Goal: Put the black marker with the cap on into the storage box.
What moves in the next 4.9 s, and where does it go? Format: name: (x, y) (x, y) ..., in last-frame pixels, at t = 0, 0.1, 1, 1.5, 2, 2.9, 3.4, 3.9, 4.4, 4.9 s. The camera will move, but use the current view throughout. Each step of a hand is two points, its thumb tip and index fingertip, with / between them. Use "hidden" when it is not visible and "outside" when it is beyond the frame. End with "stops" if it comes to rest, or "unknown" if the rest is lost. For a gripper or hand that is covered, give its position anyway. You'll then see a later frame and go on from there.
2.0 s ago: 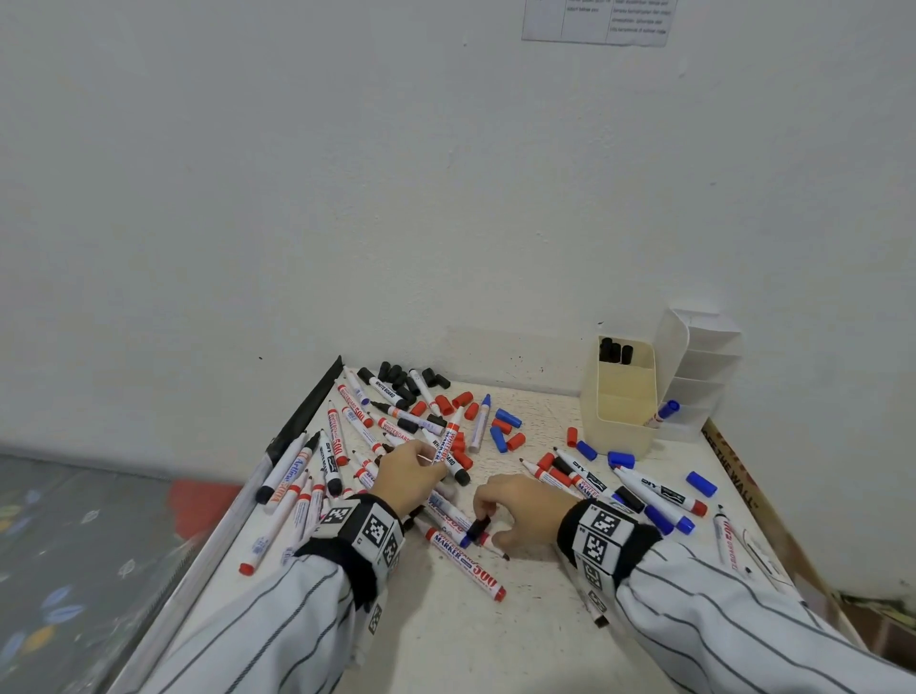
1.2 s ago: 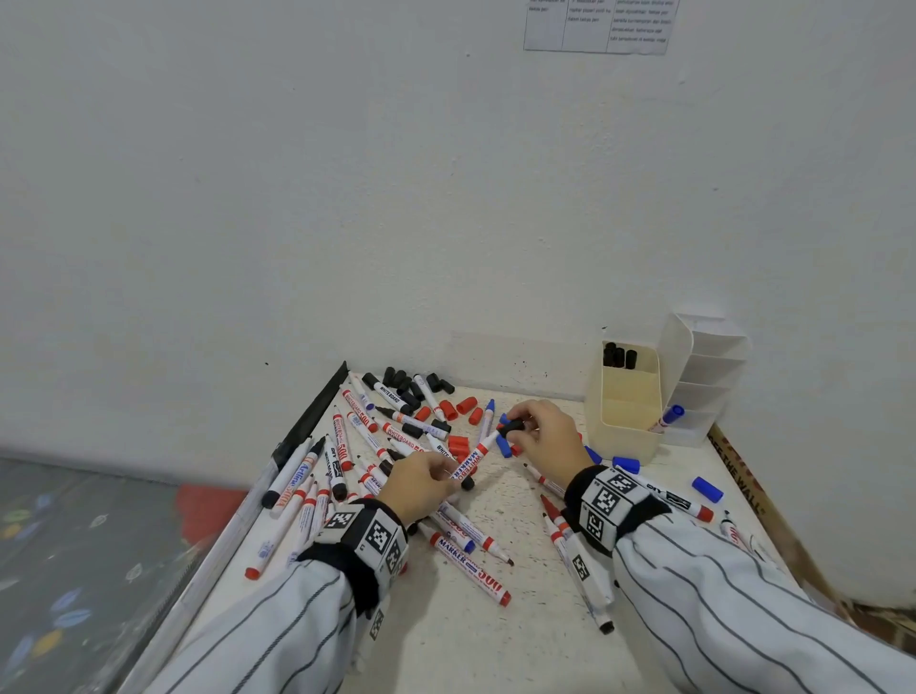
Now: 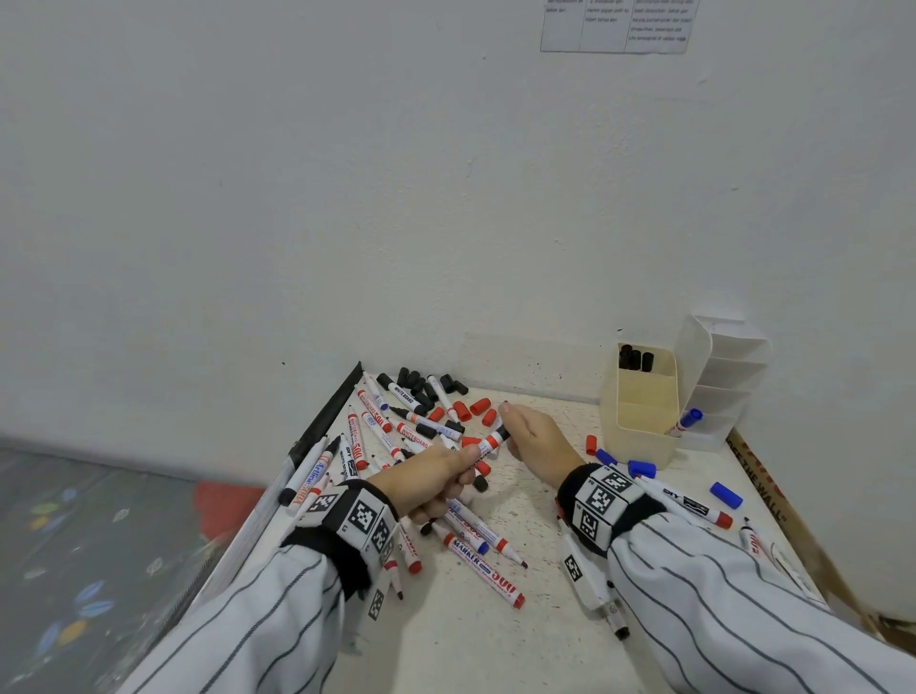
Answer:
white marker with red label: (481, 449) (481, 449) (472, 448) (488, 436) (643, 408) (671, 351) (656, 372) stops
black marker cap: (502, 432) (501, 432) (490, 438) (517, 411) (680, 376) (690, 323) (660, 364) stops
white marker with red label: hidden hidden hidden hidden hidden (451, 399) (479, 424) (449, 417) (386, 433) (371, 441)
left hand: (481, 440)/(465, 478) (476, 438)/(455, 476) (480, 437)/(458, 475) (403, 491)/(393, 496) (411, 481)/(393, 483) (458, 400)/(460, 419) (485, 411)/(487, 429) (454, 416)/(460, 434) (403, 427)/(401, 449) (381, 432)/(383, 444)
right hand: (499, 403)/(506, 436) (499, 401)/(505, 436) (490, 410)/(503, 444) (517, 391)/(521, 409) (684, 359)/(675, 363) (690, 322)/(688, 317) (663, 372)/(662, 356) (607, 379)/(592, 380) (485, 459)/(477, 458) (447, 428)/(445, 428)

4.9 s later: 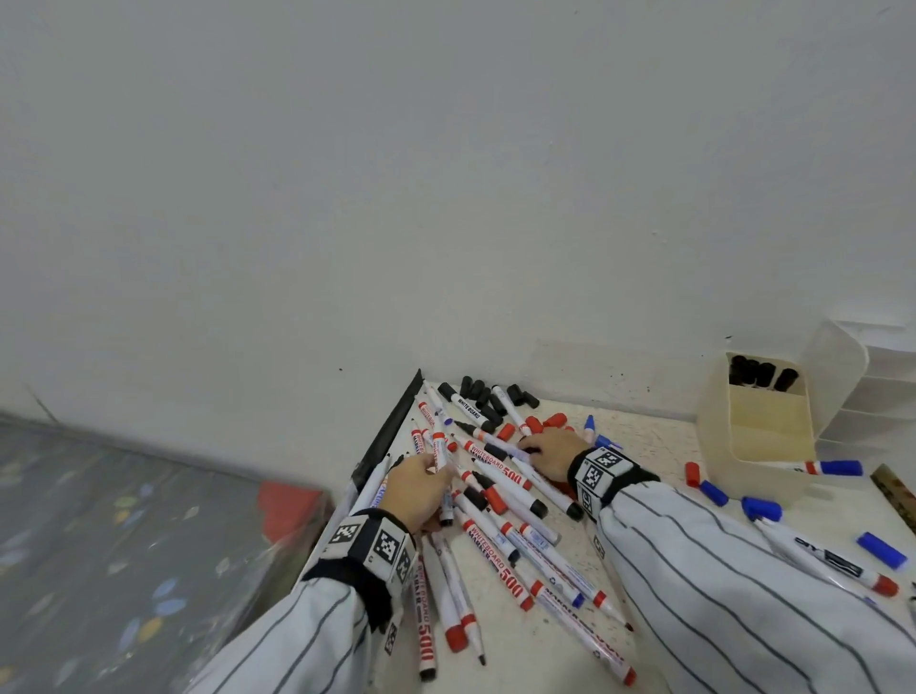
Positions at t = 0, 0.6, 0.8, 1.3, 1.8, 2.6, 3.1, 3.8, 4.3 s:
white marker with red label: (441, 469) (471, 466) (488, 464) (504, 468) (538, 469) (624, 441) (707, 387) (796, 359) hidden
black marker cap: hidden (551, 404) (528, 417) (530, 444) (547, 445) (645, 395) (741, 352) (823, 332) hidden
left hand: (452, 460)/(454, 473) (474, 467)/(480, 464) (482, 473)/(488, 464) (493, 462)/(494, 443) (540, 451)/(526, 498) (488, 503)/(482, 507) (489, 485)/(480, 491) (481, 463)/(453, 457) (452, 443)/(439, 442)
right hand: (522, 451)/(517, 449) (541, 408)/(543, 394) (531, 420)/(523, 403) (521, 420)/(530, 444) (537, 412)/(554, 446) (638, 376)/(638, 388) (735, 340)/(730, 339) (814, 327)/(813, 317) (746, 377)/(760, 355)

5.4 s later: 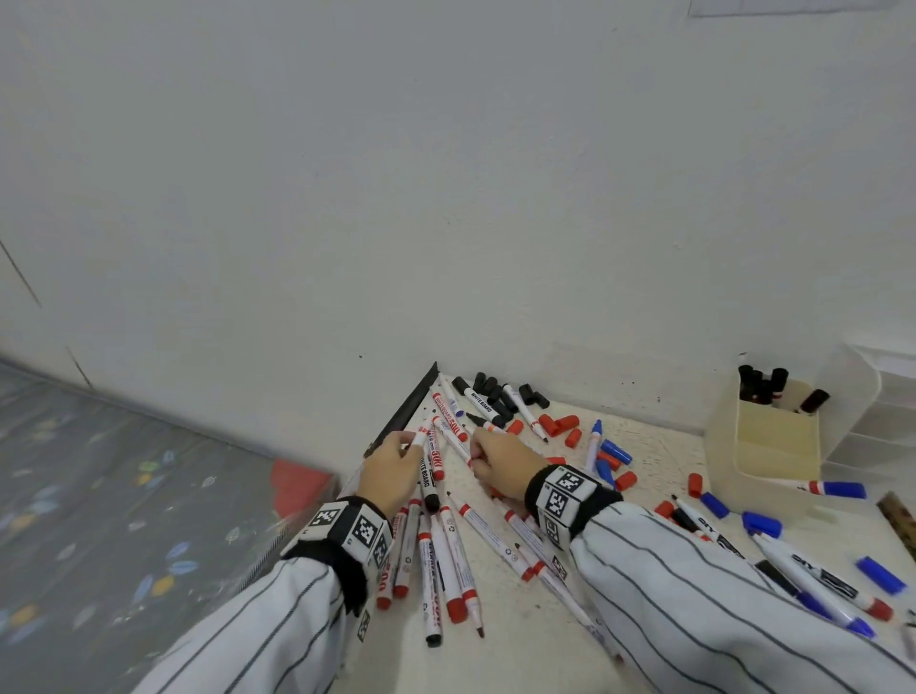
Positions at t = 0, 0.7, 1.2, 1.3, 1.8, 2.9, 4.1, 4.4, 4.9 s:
white marker with red label: (418, 442) (505, 476) (534, 471) (536, 473) (516, 478) (605, 425) (785, 384) (781, 384) (777, 392)
black marker cap: hidden (531, 461) (559, 459) (559, 460) (531, 462) (640, 392) (791, 366) (787, 367) (786, 373)
white marker with red label: hidden hidden hidden hidden hidden hidden (472, 475) (459, 468) (481, 458)
left hand: (416, 439)/(420, 434) (508, 473)/(516, 464) (533, 468)/(528, 475) (539, 468)/(534, 487) (518, 467)/(526, 506) (455, 548)/(424, 537) (476, 451)/(471, 456) (458, 446)/(459, 450) (481, 434)/(478, 437)
right hand: (474, 459)/(473, 460) (528, 451)/(525, 459) (561, 428)/(570, 471) (559, 428)/(567, 471) (517, 433)/(539, 466) (632, 377)/(631, 389) (778, 379)/(791, 357) (779, 381)/(794, 365) (793, 374)/(792, 370)

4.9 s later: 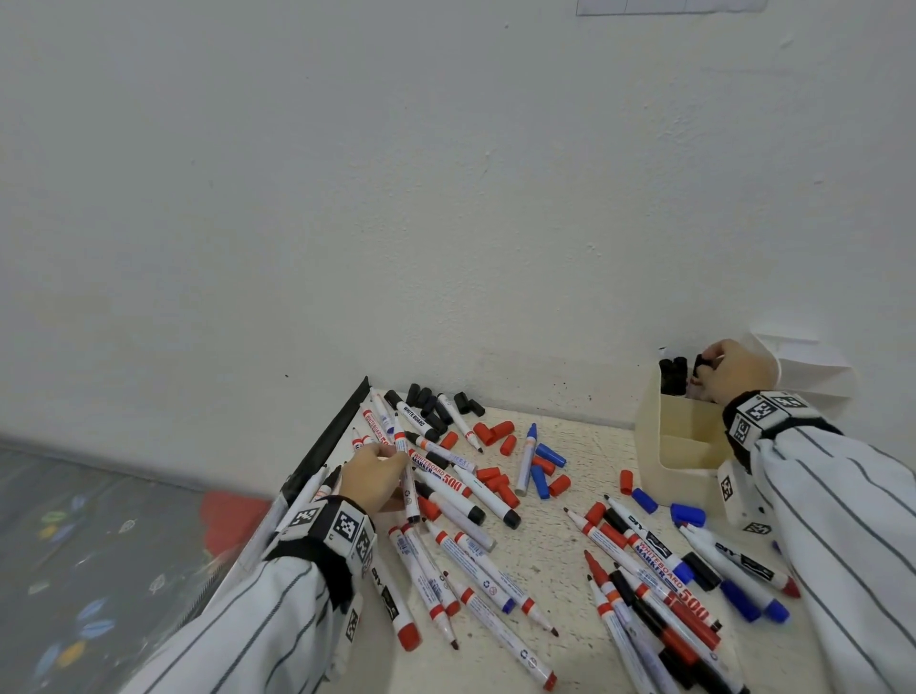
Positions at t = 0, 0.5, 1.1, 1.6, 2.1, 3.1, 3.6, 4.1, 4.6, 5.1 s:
white marker with red label: (408, 479) (376, 464) (318, 467) (330, 483) (384, 469) (575, 489) (627, 503) (693, 471) (717, 378) (717, 387)
black marker cap: hidden hidden hidden hidden (449, 419) (598, 475) (643, 485) (742, 445) (763, 356) (735, 364)
white marker with red label and black end: (620, 638) (620, 638) (620, 638) (620, 638) (620, 638) (620, 638) (620, 638) (621, 658) (559, 576) (501, 496)
left hand: (406, 455)/(405, 457) (374, 445)/(370, 446) (318, 463)/(319, 465) (330, 473)/(330, 474) (379, 472)/(385, 462) (570, 488)/(571, 514) (632, 502)/(623, 550) (631, 619)/(607, 629) (563, 532)/(552, 550) (513, 466)/(509, 479)
right hand: (707, 366)/(706, 361) (663, 371)/(668, 362) (417, 470)/(396, 459) (453, 461)/(440, 458) (449, 421)/(438, 409) (596, 438)/(614, 483) (631, 451)/(649, 495) (735, 429)/(729, 438) (764, 357)/(748, 347) (725, 361)/(728, 355)

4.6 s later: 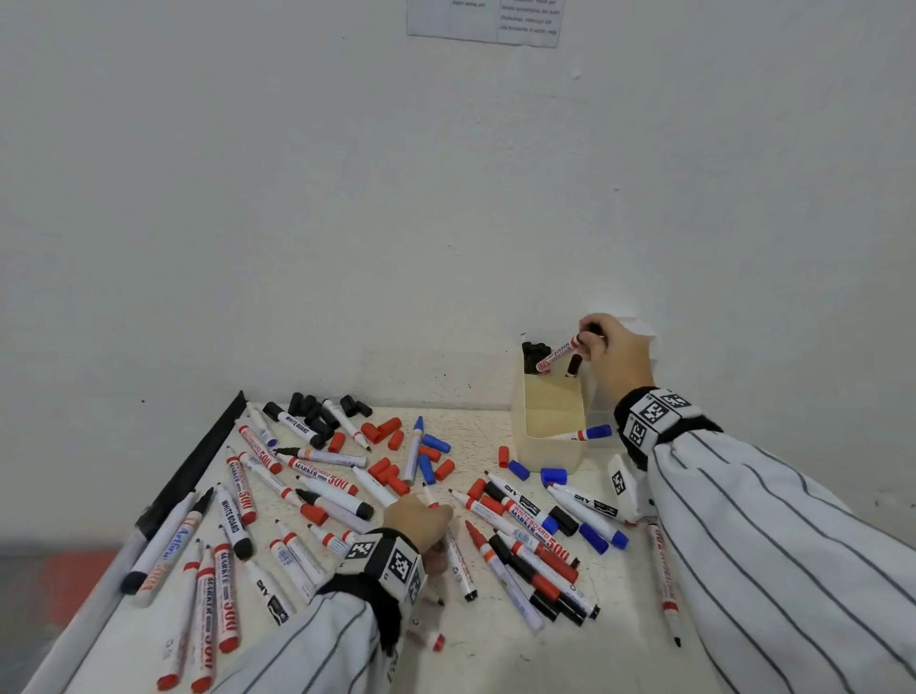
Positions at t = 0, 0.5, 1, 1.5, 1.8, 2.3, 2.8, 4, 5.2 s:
black marker cap: (590, 332) (577, 342) (558, 355) (552, 364) stops
white marker with red label and black end: (454, 555) (384, 484) (346, 486) (269, 479) (256, 470) (270, 473) (306, 452) (328, 476) (364, 455)
black marker cap: hidden hidden hidden hidden (351, 403) (370, 400) (337, 416) (345, 462) (395, 419)
white marker with blue label and black neck: (175, 547) (175, 547) (175, 547) (175, 547) (175, 547) (175, 547) (175, 547) (175, 547) (191, 531)
left hand: (446, 510)/(437, 529) (395, 457)/(393, 470) (358, 451)/(357, 465) (278, 445)/(276, 458) (260, 442)/(262, 455) (283, 444)/(283, 452) (319, 458)/(321, 448) (340, 464)/(334, 506) (165, 553)/(160, 555)
right hand: (590, 333)/(579, 325) (568, 340)/(571, 334) (560, 362)/(551, 353) (413, 373)/(403, 365) (351, 413)/(347, 398) (378, 407)/(369, 403) (352, 423)/(334, 417) (348, 428)/(366, 462) (397, 398)/(403, 412)

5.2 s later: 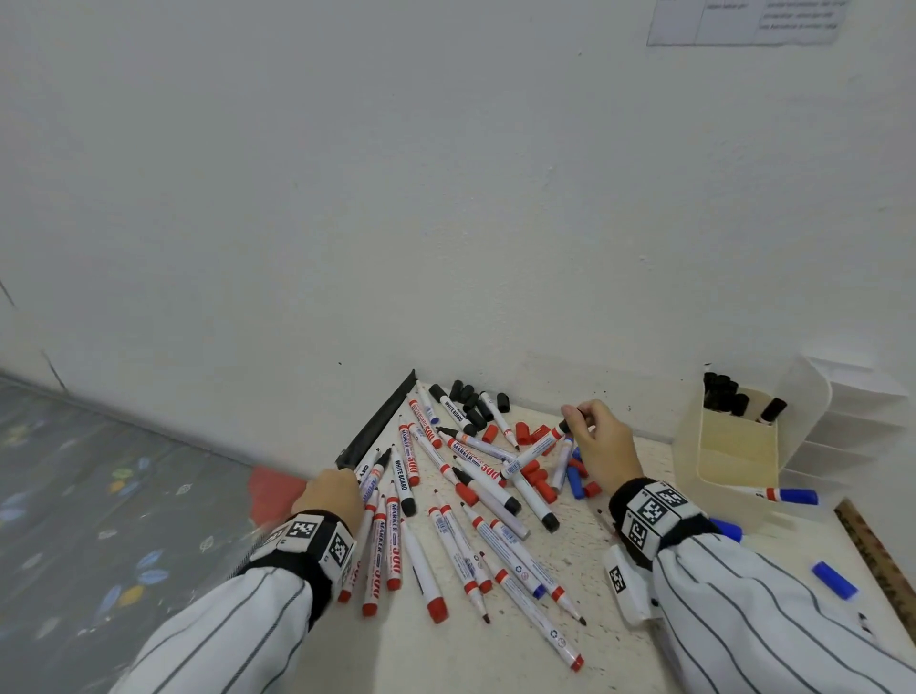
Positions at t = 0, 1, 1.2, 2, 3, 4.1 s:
white marker with red label and black end: (532, 452) (743, 367) (761, 360) (742, 405) (759, 421) (759, 421)
black marker cap: (567, 425) (795, 350) (811, 344) (753, 387) (767, 407) (767, 407)
white marker with blue label and black neck: (371, 479) (452, 429) (475, 436) (508, 436) (525, 469) (463, 466)
left hand: (353, 491)/(347, 491) (462, 458)/(454, 464) (487, 462)/(478, 467) (509, 464)/(509, 465) (526, 498)/(523, 503) (461, 482)/(455, 494)
right hand: (566, 405)/(568, 420) (794, 351)/(784, 344) (826, 354)/(813, 335) (756, 397)/(747, 393) outside/(701, 640) (594, 613)/(578, 550)

